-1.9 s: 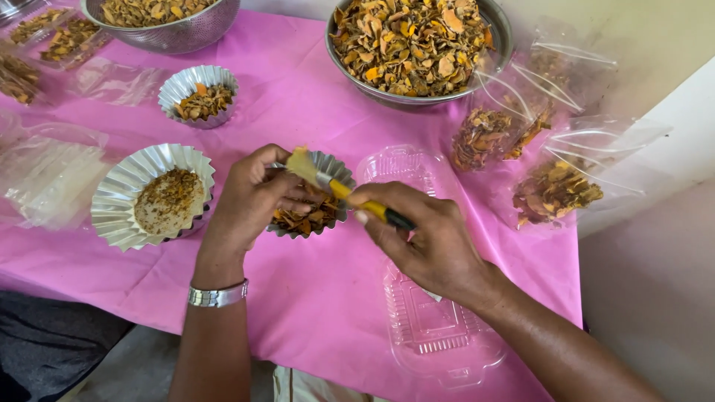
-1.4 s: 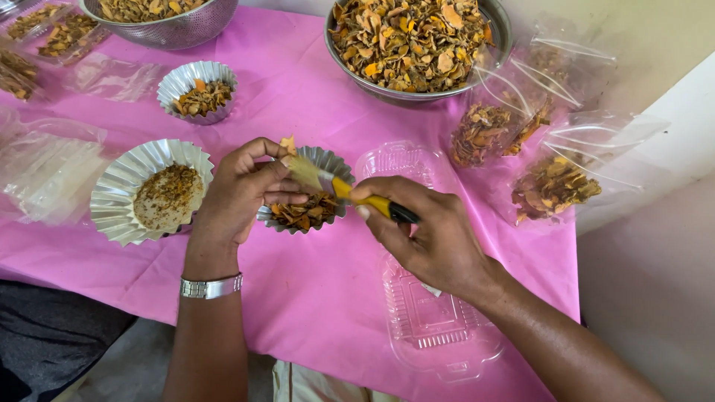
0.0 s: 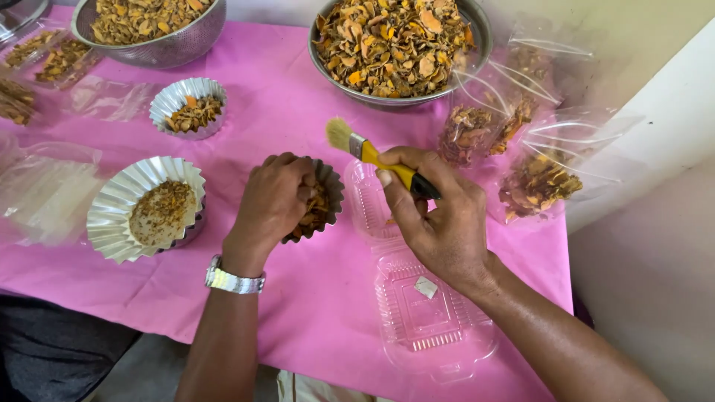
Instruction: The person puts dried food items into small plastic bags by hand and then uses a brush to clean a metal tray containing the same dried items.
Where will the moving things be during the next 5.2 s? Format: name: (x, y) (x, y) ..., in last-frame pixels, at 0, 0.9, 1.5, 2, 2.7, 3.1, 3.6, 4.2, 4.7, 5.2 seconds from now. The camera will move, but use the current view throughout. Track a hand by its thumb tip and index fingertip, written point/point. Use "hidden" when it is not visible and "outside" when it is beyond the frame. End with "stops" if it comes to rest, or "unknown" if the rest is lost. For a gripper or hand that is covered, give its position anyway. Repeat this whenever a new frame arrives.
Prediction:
yellow and black paintbrush: (380, 159) (347, 191) (336, 198) (391, 147) (339, 202) (335, 198) (338, 200) (333, 194) (388, 141) (368, 161)
thin dried turmeric slice: hidden (287, 170) (278, 167) (395, 221) hidden hidden hidden hidden hidden hidden
left hand: (309, 188)/(309, 190) (285, 175)/(288, 167) (284, 167)/(285, 169) (344, 183)/(350, 170) (284, 173)/(284, 181) (285, 179)/(287, 178) (290, 178)/(291, 176) (282, 191)/(272, 175) (361, 187)/(367, 174) (310, 194)/(309, 195)
right hand: (385, 173)/(383, 158) (361, 205)/(353, 191) (349, 217)/(343, 205) (405, 166)/(406, 152) (351, 214)/(345, 198) (351, 220)/(340, 198) (350, 218)/(340, 199) (343, 214)/(335, 191) (396, 162)/(396, 142) (377, 184)/(375, 163)

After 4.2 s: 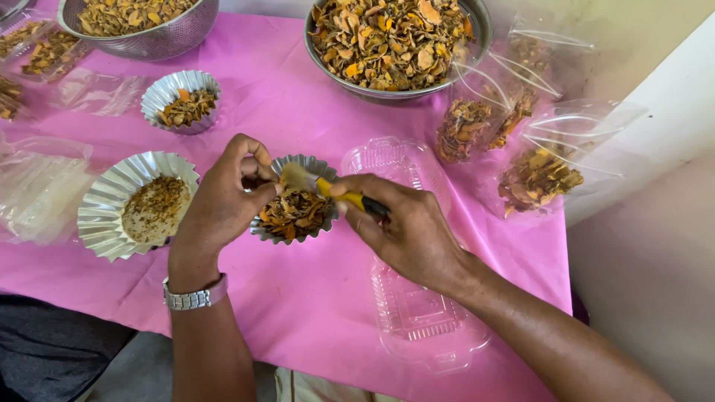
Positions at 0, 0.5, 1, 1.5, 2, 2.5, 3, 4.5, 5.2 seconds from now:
yellow and black paintbrush: (332, 190) (389, 135) (368, 156) (338, 193) (337, 193) (340, 185) (353, 175) (338, 201) (329, 207)
left hand: (280, 187)/(269, 171) (361, 183)/(366, 169) (308, 189)/(307, 191) (276, 161)/(282, 165) (278, 163)/(281, 171) (284, 165)/(288, 163) (286, 182)/(287, 169) (279, 177)/(286, 174) (273, 170)/(281, 168)
right hand: (342, 210)/(334, 187) (398, 157)/(398, 136) (378, 180)/(375, 158) (351, 210)/(342, 190) (352, 212)/(343, 191) (351, 206)/(342, 183) (363, 193)/(355, 170) (346, 210)/(340, 200) (337, 221)/(327, 208)

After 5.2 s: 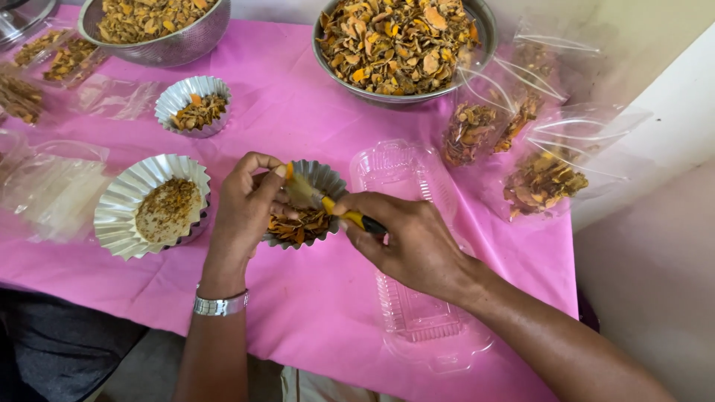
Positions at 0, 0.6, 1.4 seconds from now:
yellow and black paintbrush: (335, 208) (346, 195) (404, 134)
bright orange dried turmeric slice: (288, 171) (289, 181) (363, 190)
left hand: (282, 172)/(289, 170) (286, 191)/(289, 178) (348, 186)/(360, 181)
right hand: (344, 222)/(334, 209) (353, 209)/(348, 192) (417, 154)/(417, 140)

